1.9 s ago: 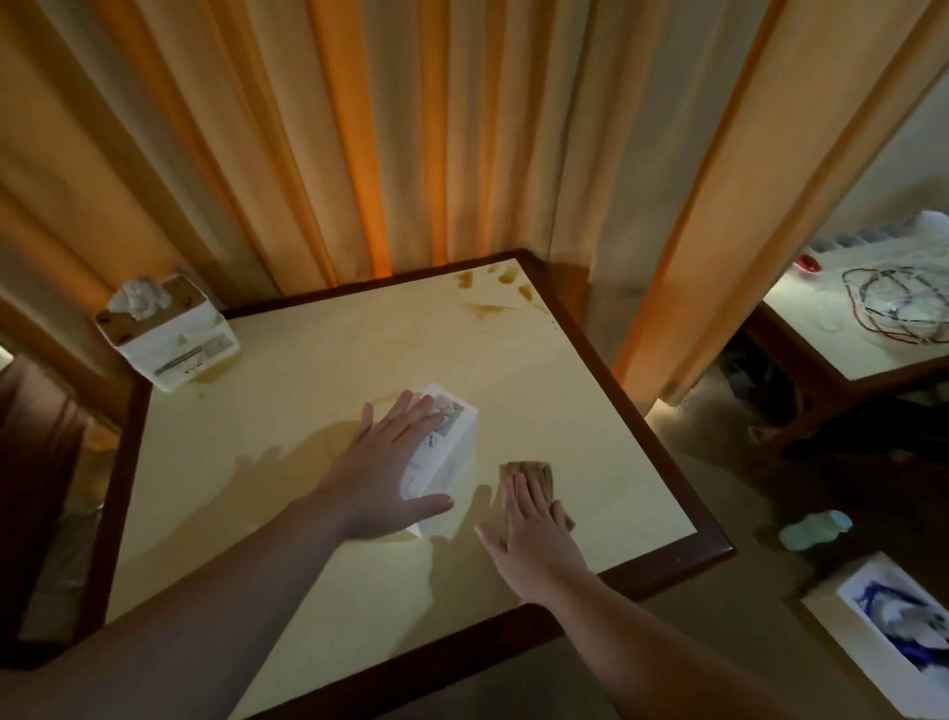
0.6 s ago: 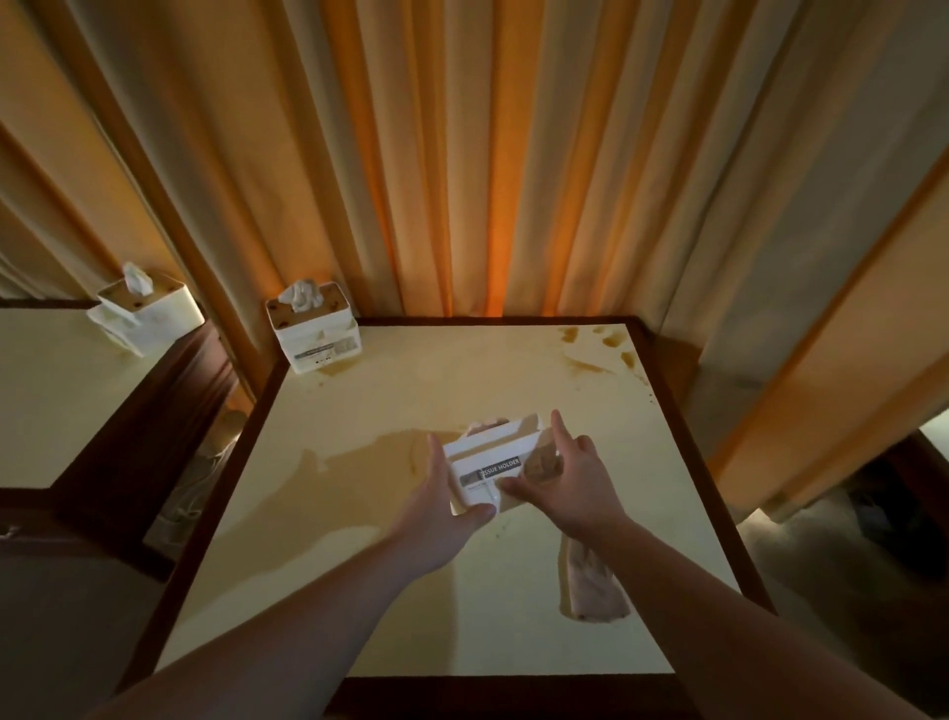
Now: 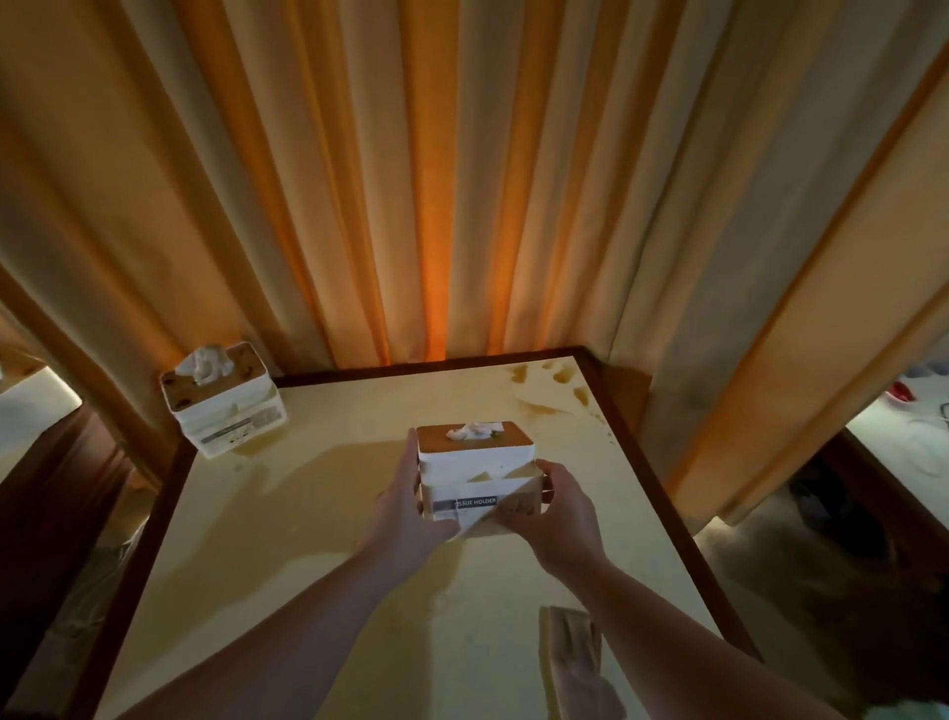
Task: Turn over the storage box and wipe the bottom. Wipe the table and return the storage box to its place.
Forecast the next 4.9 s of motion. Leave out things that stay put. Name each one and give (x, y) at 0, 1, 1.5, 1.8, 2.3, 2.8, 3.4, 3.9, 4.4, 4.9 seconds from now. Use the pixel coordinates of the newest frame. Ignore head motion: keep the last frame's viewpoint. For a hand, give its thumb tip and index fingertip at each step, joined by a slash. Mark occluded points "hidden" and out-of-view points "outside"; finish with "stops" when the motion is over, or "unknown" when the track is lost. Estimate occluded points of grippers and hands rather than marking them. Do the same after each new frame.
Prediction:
white tissue storage box with wooden lid: (476, 468) (429, 404) stops
brown cleaning cloth: (575, 665) (575, 663) (575, 662) (563, 621) (423, 610) (428, 527) (374, 535) (348, 551) (349, 591) (407, 605)
left hand: (462, 526)/(407, 428) (408, 465)/(380, 394) (385, 604)/(368, 554) (374, 656)/(344, 608) (339, 656)/(322, 569) (357, 652)/(321, 571) (358, 655)/(322, 581) (333, 693)/(301, 593) outside/(275, 629) outside/(272, 657)
right hand: (500, 515)/(528, 473) (442, 446)/(461, 410) (541, 605)/(558, 565) (548, 664)/(563, 616) (381, 688)/(404, 614) (403, 560)/(429, 515) (343, 575)/(369, 531) (323, 607)/(336, 556) (328, 666)/(340, 602) (394, 675)/(397, 612)

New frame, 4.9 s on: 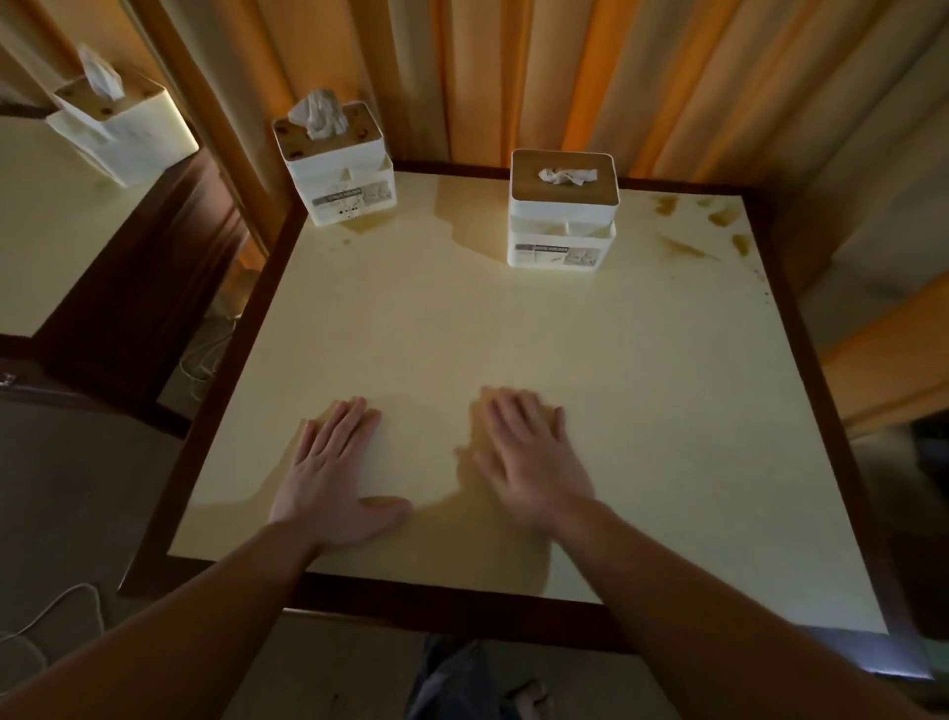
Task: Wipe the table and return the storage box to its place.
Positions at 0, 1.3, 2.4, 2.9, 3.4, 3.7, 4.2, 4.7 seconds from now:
brown cleaning cloth: (497, 404) (767, 270) (734, 190) (736, 186) (723, 188) (663, 188) (630, 181) (675, 193)
left hand: (408, 499)/(374, 406) (684, 316)/(640, 262) (679, 334)/(634, 278) (678, 339)/(639, 278) (617, 338)/(611, 290) (619, 339)/(614, 289) (617, 340)/(613, 293) (616, 341)/(607, 296)
right hand: (484, 452)/(493, 402) (761, 280)/(778, 262) (709, 205)/(728, 189) (711, 192)/(734, 183) (705, 201)/(721, 185) (636, 224)/(636, 202) (610, 215)/(607, 192) (650, 222)/(661, 200)

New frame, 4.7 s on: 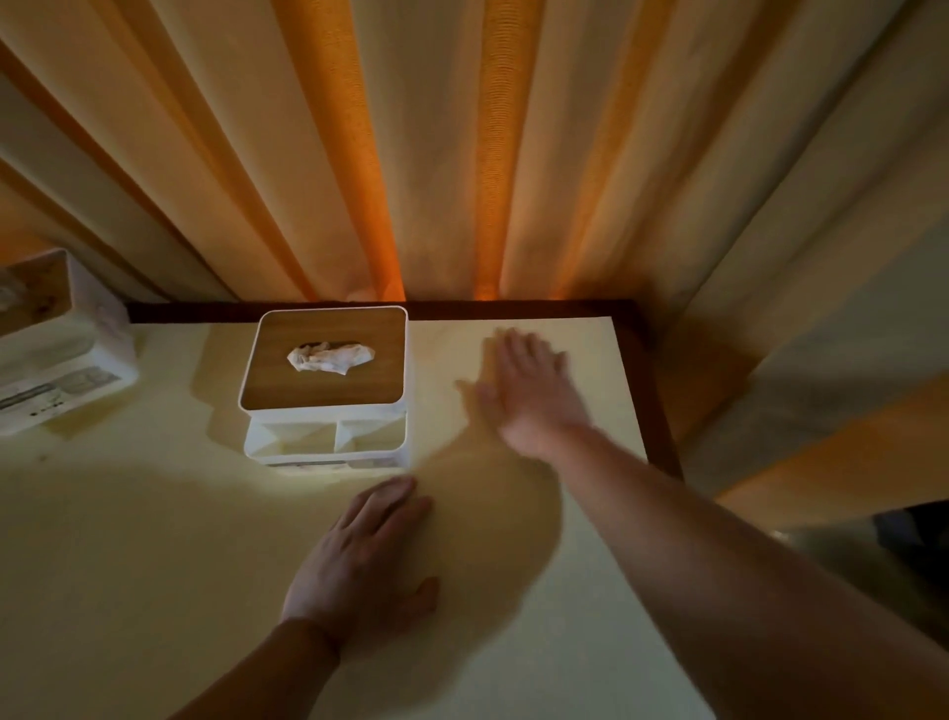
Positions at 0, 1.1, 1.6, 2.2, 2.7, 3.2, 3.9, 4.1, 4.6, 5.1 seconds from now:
white tissue storage box with wooden lid: (328, 387) (328, 387) (328, 387) (399, 362) (600, 337) stops
brown cleaning cloth: (504, 349) (562, 534) (578, 601) (578, 601) (578, 601) (578, 601) (580, 617) (566, 641) outside outside
left hand: (432, 589)/(424, 505) (429, 582)/(427, 501) (316, 529)/(273, 526) (369, 454)/(327, 363) (580, 405)/(541, 317) (557, 428)/(510, 340) (542, 563)/(550, 543) (530, 575)/(532, 546) outside outside
right hand: (486, 378)/(506, 337) (525, 575)/(548, 504) (399, 528)/(454, 452) (388, 450)/(427, 373) (602, 417)/(645, 354) (597, 441)/(672, 383) (586, 581)/(581, 541) (569, 593)/(581, 587) (317, 719)/(320, 703) outside

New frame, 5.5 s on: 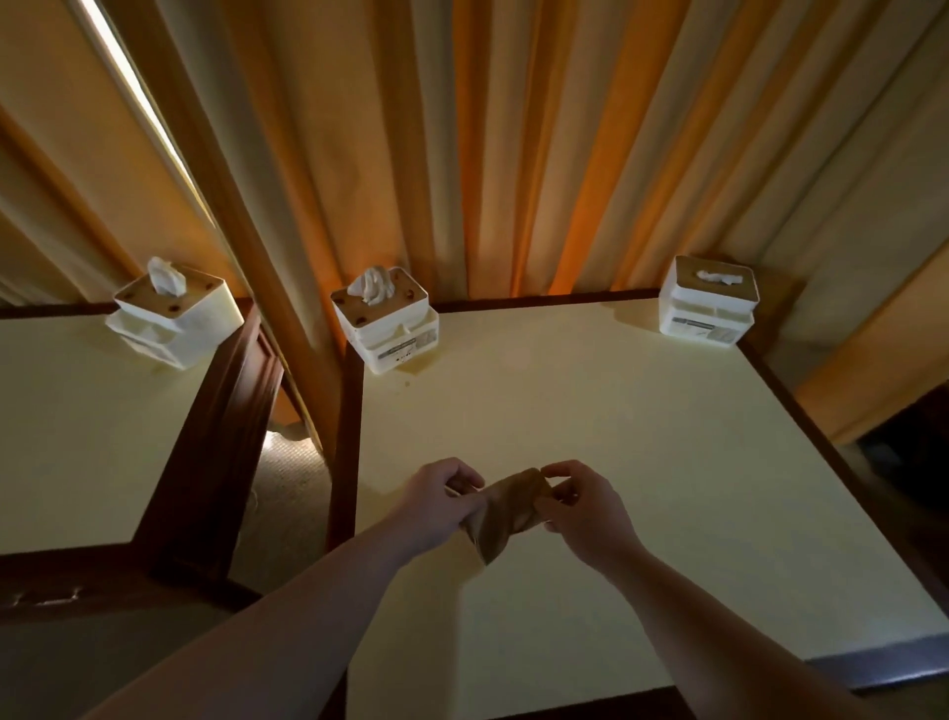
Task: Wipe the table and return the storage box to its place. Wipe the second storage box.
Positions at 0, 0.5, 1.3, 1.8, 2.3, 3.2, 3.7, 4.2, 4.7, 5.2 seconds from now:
brown cleaning cloth: (506, 509) (507, 532) (507, 532) (507, 532) (507, 532) (507, 532) (496, 541) (503, 503) (522, 460) (574, 390)
white tissue storage box with stained wooden lid: (385, 318) (385, 318) (385, 318) (389, 320) (459, 345) (500, 410) stops
left hand: (485, 491)/(480, 486) (441, 486)/(435, 471) (384, 357)/(333, 333) (386, 340)/(342, 312) (452, 385)/(409, 338) (475, 482)/(433, 427) (473, 541)/(472, 528) (485, 486)/(479, 466) (509, 444)/(498, 419) (510, 395)/(510, 380)
right hand: (540, 500)/(540, 479) (519, 473)/(525, 459) (412, 338)/(441, 302) (395, 326)/(424, 299) (464, 386)/(498, 343) (513, 482)/(565, 445) (516, 538)/(523, 532) (502, 497)/(534, 519) (522, 456)/(535, 417) (576, 379)/(588, 360)

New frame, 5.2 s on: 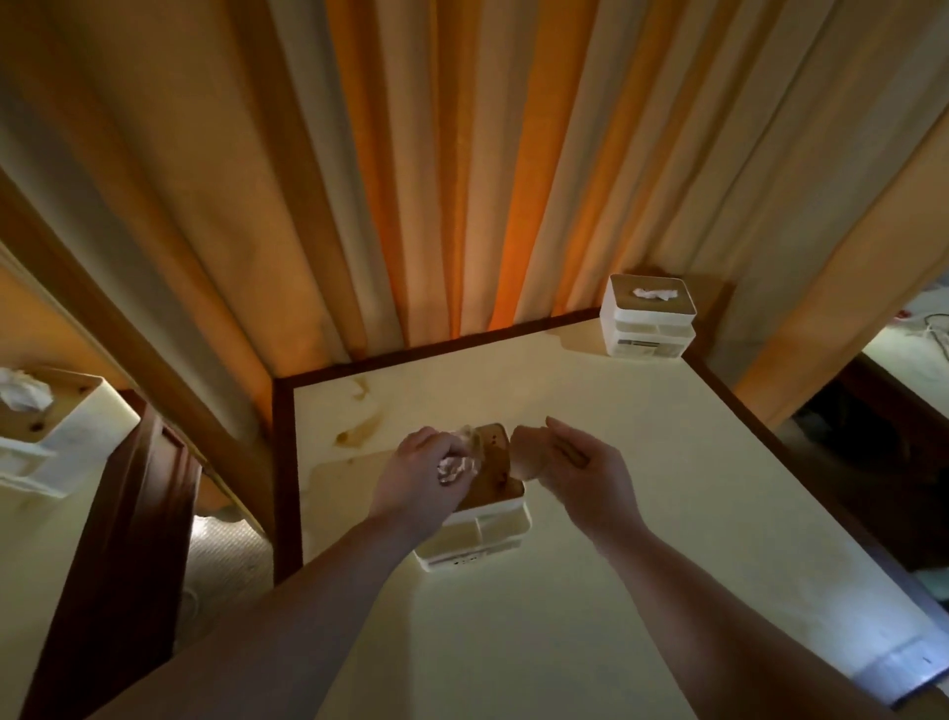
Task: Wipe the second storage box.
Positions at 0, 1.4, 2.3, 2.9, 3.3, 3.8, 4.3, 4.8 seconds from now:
brown cleaning cloth: (537, 453) (498, 443) (498, 438) (510, 441) (508, 437) (513, 434) (512, 431) (510, 424)
white tissue storage box with stained wooden lid: (477, 497) (465, 492) (462, 495) (465, 470) (470, 483) stops
left hand: (468, 473)/(467, 457) (489, 497)/(463, 425) (470, 509)/(460, 425) (483, 479)/(437, 429) (465, 541)/(471, 407) (473, 538)/(473, 410) (476, 536)/(470, 408) (481, 535)/(469, 408)
right hand: (539, 446)/(547, 419) (486, 483)/(485, 445) (482, 477)/(484, 438) (510, 478)/(504, 446) (502, 462)/(499, 427) (504, 466)/(501, 428) (498, 467)/(502, 428) (501, 452)/(501, 416)

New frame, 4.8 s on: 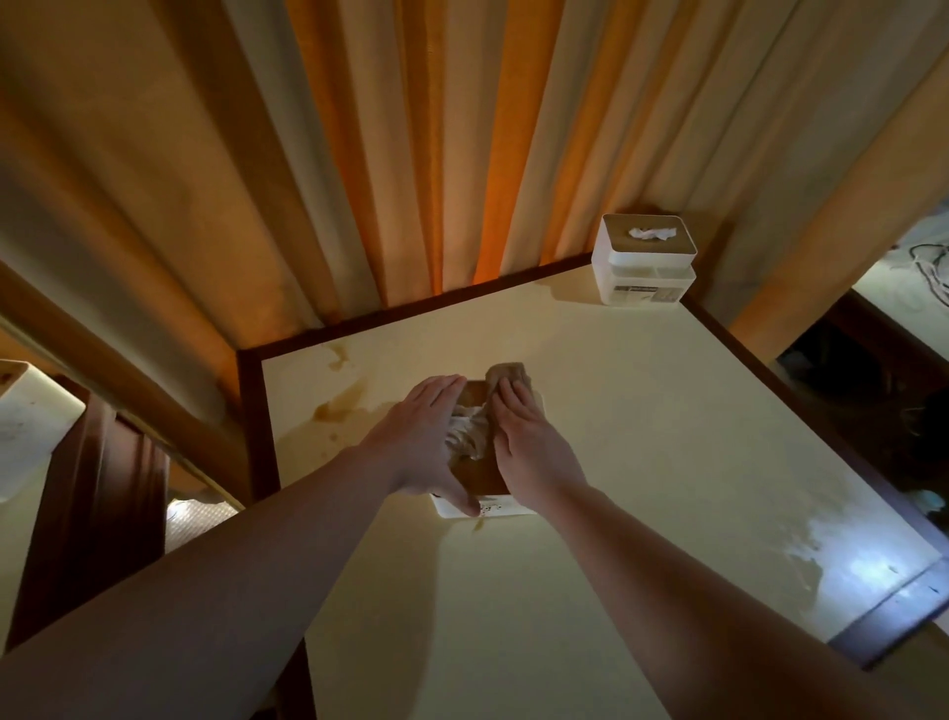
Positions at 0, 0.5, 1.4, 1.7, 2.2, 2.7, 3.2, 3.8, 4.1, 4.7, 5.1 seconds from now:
brown cleaning cloth: (507, 384) (513, 392) (538, 434) (540, 445) (537, 443) (537, 442) (531, 425) (531, 440) (531, 445) (548, 442) (547, 453)
white tissue storage box with stained wooden lid: (474, 450) (480, 448) (493, 462) (490, 459) (484, 467) (482, 466) (479, 466) (475, 472) (473, 478) (484, 502) (491, 505)
left hand: (485, 508)/(461, 370) (497, 506)/(460, 370) (449, 478)/(529, 396) (492, 515)/(475, 401) (496, 521)/(470, 401) (497, 519)/(470, 398) (497, 521)/(470, 401) (495, 486)/(467, 400) (478, 440)/(468, 415) (488, 461)/(459, 415) (499, 571)/(503, 423)
right hand: (500, 416)/(497, 377) (506, 427)/(501, 386) (544, 475)/(534, 434) (540, 498)/(528, 455) (520, 501)/(525, 449) (490, 516)/(522, 448) (488, 489)/(519, 427) (514, 489)/(518, 450) (526, 499)/(523, 452) (532, 504)/(542, 453) (535, 517)/(543, 462)

